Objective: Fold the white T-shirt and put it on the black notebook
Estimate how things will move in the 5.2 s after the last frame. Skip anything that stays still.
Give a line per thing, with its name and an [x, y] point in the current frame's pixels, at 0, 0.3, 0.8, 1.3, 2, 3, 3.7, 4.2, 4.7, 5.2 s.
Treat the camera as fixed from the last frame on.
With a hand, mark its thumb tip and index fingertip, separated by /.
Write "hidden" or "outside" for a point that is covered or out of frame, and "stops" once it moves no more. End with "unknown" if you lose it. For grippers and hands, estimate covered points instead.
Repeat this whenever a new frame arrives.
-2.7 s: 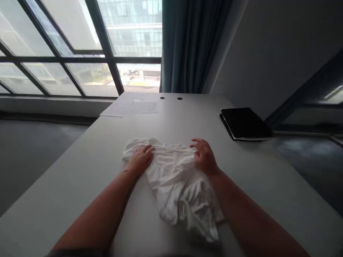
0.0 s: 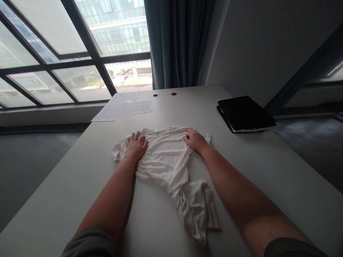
white T-shirt: [169, 163] [169, 163] [169, 161] [169, 163] [169, 163] [167, 159] [165, 154] [165, 152] [166, 154] [168, 154]
left hand: [147, 142]/[145, 137] [149, 144]/[148, 139] [149, 146]/[149, 138] [147, 141]/[145, 134] [148, 137]/[148, 132] [149, 175]/[151, 175] [136, 166]/[138, 164] [161, 180]/[163, 165] [154, 172]/[157, 172] [132, 162]/[133, 163]
right hand: [184, 138]/[184, 139] [177, 145]/[176, 137] [186, 143]/[191, 133] [185, 143]/[187, 135] [179, 147]/[177, 138] [191, 178]/[185, 178] [207, 163]/[199, 157] [178, 179]/[172, 168] [192, 173]/[192, 175] [215, 158]/[212, 159]

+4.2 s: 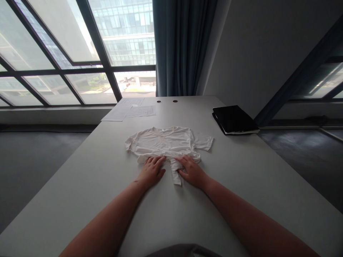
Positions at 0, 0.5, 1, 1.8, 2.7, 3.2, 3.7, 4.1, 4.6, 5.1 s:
white T-shirt: [168, 147] [169, 147] [171, 148] [168, 144] [169, 169] [167, 169] [166, 151] [166, 144] stops
left hand: [164, 170]/[166, 158] [159, 163]/[161, 163] [141, 152]/[142, 154] [156, 161]/[158, 161] [141, 179]/[147, 182] [143, 154]/[141, 147] [142, 139]/[140, 134] [140, 132]/[137, 129] [146, 168]/[142, 164] [126, 163]/[125, 162]
right hand: [179, 170]/[174, 160] [191, 163]/[190, 165] [210, 152]/[208, 153] [185, 165]/[179, 158] [210, 179]/[191, 178] [188, 157]/[184, 151] [188, 140]/[188, 134] [191, 134]/[190, 131] [194, 172]/[192, 165] [214, 157]/[211, 154]

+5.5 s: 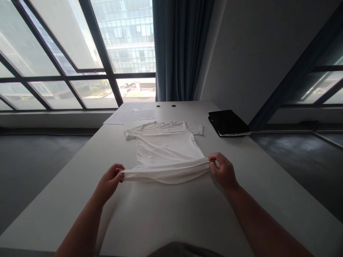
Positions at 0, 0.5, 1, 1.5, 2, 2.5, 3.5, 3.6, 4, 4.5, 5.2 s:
white T-shirt: [166, 151] [165, 155] [167, 157] [168, 167] [171, 171] [170, 172] [172, 179] [173, 178] [172, 175] [169, 175] [169, 174]
left hand: [125, 173]/[124, 171] [123, 193]/[121, 196] [120, 186]/[115, 191] [118, 211]/[115, 212] [131, 207]/[128, 210] [153, 198]/[156, 181] [158, 141]/[157, 136] [160, 136]/[158, 131] [159, 130]/[156, 126] [139, 136]/[138, 133] [131, 138]/[126, 136]
right hand: [213, 161]/[211, 162] [204, 171]/[205, 171] [221, 173]/[217, 170] [225, 184]/[217, 184] [237, 217]/[231, 218] [198, 183]/[193, 171] [181, 144]/[182, 137] [181, 138]/[182, 133] [182, 131]/[184, 127] [182, 131]/[184, 126] [205, 137]/[209, 134]

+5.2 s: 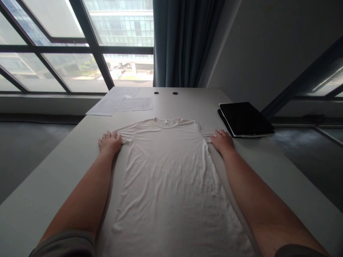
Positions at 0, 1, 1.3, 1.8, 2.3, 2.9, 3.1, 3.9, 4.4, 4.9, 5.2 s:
left hand: [120, 135]/[115, 132] [116, 134]/[111, 131] [122, 136]/[120, 133] [121, 138]/[122, 129] [122, 137]/[121, 130] [122, 137]/[121, 130] [120, 135]/[117, 130] [180, 128]/[178, 127] [190, 141]/[188, 135] [131, 137]/[129, 132] [127, 134]/[126, 131]
right hand: [212, 136]/[217, 131] [217, 133]/[215, 128] [203, 131]/[199, 122] [186, 145]/[183, 136] [192, 136]/[188, 134] [190, 136]/[190, 130] [193, 133]/[192, 127] [191, 136]/[191, 129] [194, 132]/[191, 128] [193, 133]/[192, 129] [180, 128]/[179, 122]

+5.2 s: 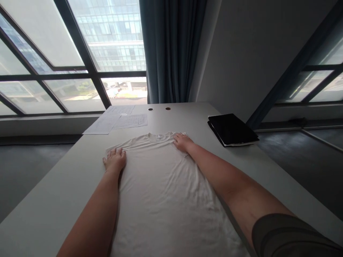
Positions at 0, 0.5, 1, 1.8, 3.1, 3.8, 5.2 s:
left hand: [123, 151]/[122, 148] [116, 151]/[111, 149] [115, 153]/[111, 149] [116, 157]/[109, 160] [115, 145]/[110, 144] [148, 148]/[145, 143] [127, 177]/[124, 166]
right hand: [174, 142]/[174, 136] [171, 139]/[172, 133] [180, 137]/[182, 134] [201, 159]/[199, 153] [198, 157]/[195, 154] [197, 158]/[194, 153] [193, 158]/[189, 150]

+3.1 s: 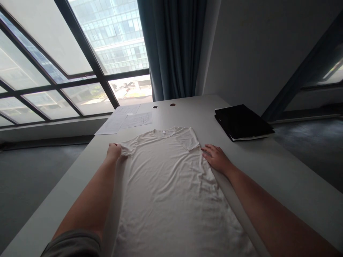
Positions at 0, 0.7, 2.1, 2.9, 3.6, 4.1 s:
white T-shirt: [169, 187] [174, 187] [172, 189] [172, 199] [170, 204] [165, 207]
left hand: [122, 144]/[118, 143] [152, 145]/[150, 140] [134, 173]/[131, 163] [121, 228]/[123, 207] [116, 255]/outside [110, 252]/[112, 253]
right hand: [203, 153]/[201, 150] [202, 154]/[200, 149] [198, 154]/[194, 146] [221, 193]/[214, 178] [213, 232]/[201, 210] [167, 174]/[166, 175]

